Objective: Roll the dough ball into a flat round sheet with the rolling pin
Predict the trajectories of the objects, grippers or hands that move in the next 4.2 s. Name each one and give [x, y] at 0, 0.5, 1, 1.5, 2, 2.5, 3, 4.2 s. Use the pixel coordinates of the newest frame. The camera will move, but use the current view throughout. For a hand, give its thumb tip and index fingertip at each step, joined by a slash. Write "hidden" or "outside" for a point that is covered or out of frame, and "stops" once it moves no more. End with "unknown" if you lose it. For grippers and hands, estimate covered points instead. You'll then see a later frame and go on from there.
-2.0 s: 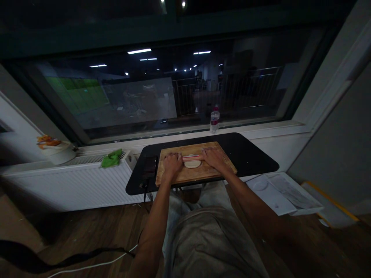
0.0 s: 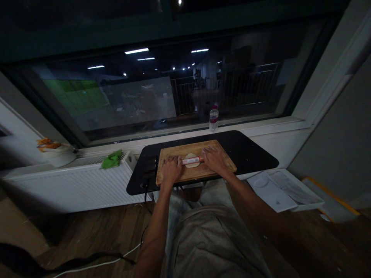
wooden rolling pin with red label: [191, 161] [191, 157] [191, 158] [192, 163] [191, 162] [192, 158] [192, 158] [194, 148]
left hand: [180, 159]/[180, 159] [179, 155]/[178, 156] [179, 155]/[178, 157] [179, 155]/[179, 158] [179, 155]/[179, 158] [181, 156]/[180, 157] [181, 159]/[181, 156] [188, 156]/[190, 156]
right hand: [203, 152]/[202, 152] [200, 147]/[201, 148] [201, 149]/[203, 152] [202, 162]/[202, 156] [202, 158]/[202, 156] [201, 148]/[201, 150] [201, 150]/[203, 154] [207, 150]/[210, 148]

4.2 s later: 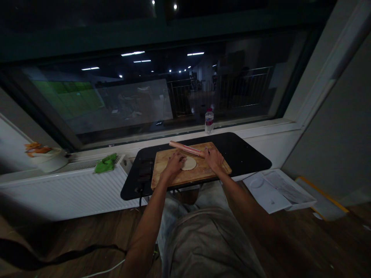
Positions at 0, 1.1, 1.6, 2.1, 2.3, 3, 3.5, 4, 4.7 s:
wooden rolling pin with red label: [190, 150] [190, 151] [190, 152] [189, 151] [189, 152] [189, 152] [187, 156] [188, 160] [188, 162]
left hand: [184, 159]/[186, 159] [196, 167]/[190, 155] [197, 169]/[191, 156] [195, 168]/[189, 160] [194, 175]/[193, 163] [191, 166]/[183, 158] [166, 149]/[168, 150] unknown

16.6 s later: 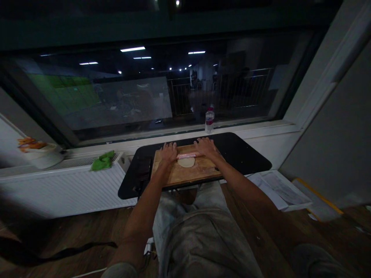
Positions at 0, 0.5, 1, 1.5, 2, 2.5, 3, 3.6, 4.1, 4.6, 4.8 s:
left hand: [176, 145]/[174, 143] [175, 143]/[172, 145] [174, 142]/[171, 144] [174, 140]/[171, 143] [174, 143]/[171, 146] [175, 145]/[171, 147] [178, 152]/[178, 151] [177, 153]/[179, 153] [177, 157]/[176, 155] [177, 155]/[176, 158] [177, 156]/[176, 159]
right hand: [195, 142]/[198, 142] [196, 141]/[199, 142] [197, 142]/[198, 143] [196, 141]/[198, 142] [195, 140]/[197, 141] [196, 143]/[197, 143] [196, 145]/[197, 144] [197, 149]/[195, 150] [198, 149]/[198, 151] [198, 151]/[199, 152] [198, 152]/[199, 154]

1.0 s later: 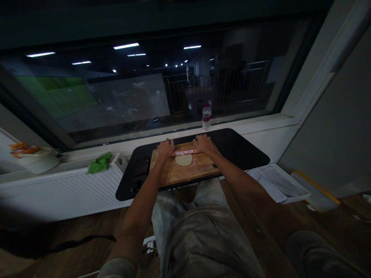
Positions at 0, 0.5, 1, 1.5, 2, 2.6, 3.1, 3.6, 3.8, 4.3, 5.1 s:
left hand: [172, 140]/[169, 143] [171, 138]/[169, 141] [171, 141]/[169, 144] [173, 143]/[169, 146] [176, 150]/[176, 149] [175, 151]/[177, 151] [175, 155]/[174, 153] [175, 153]/[174, 156] [175, 154]/[175, 158] [177, 156]/[176, 159] [176, 158]/[176, 160]
right hand: [194, 139]/[196, 140] [194, 138]/[196, 139] [193, 138]/[195, 139] [194, 140]/[195, 141] [194, 142]/[195, 141] [195, 146]/[193, 147] [196, 147]/[196, 148] [196, 148]/[197, 150] [196, 149]/[198, 151] [197, 152]/[199, 152] [196, 149]/[196, 148]

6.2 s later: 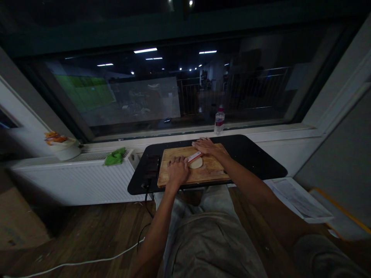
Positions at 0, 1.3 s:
right hand: [194, 145]/[192, 144] [186, 139]/[188, 140]

